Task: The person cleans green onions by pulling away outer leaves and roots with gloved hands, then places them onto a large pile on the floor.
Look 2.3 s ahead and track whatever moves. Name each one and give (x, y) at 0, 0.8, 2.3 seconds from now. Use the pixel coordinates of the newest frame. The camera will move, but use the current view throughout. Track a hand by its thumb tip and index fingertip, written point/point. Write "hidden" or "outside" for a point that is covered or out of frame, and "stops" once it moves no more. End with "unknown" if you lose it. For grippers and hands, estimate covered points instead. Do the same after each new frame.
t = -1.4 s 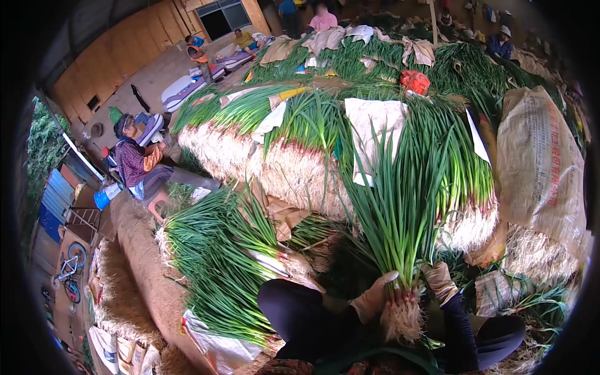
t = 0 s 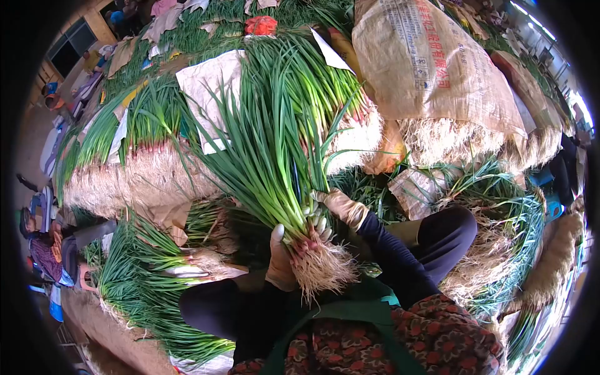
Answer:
bunch of green onions: (277, 192) (272, 193) (301, 153)
left hand: (281, 223)/(310, 213) (269, 226)/(300, 210) (327, 151)/(339, 151)
right hand: (311, 193)/(309, 198) (331, 219)/(330, 208) (368, 183)/(391, 123)

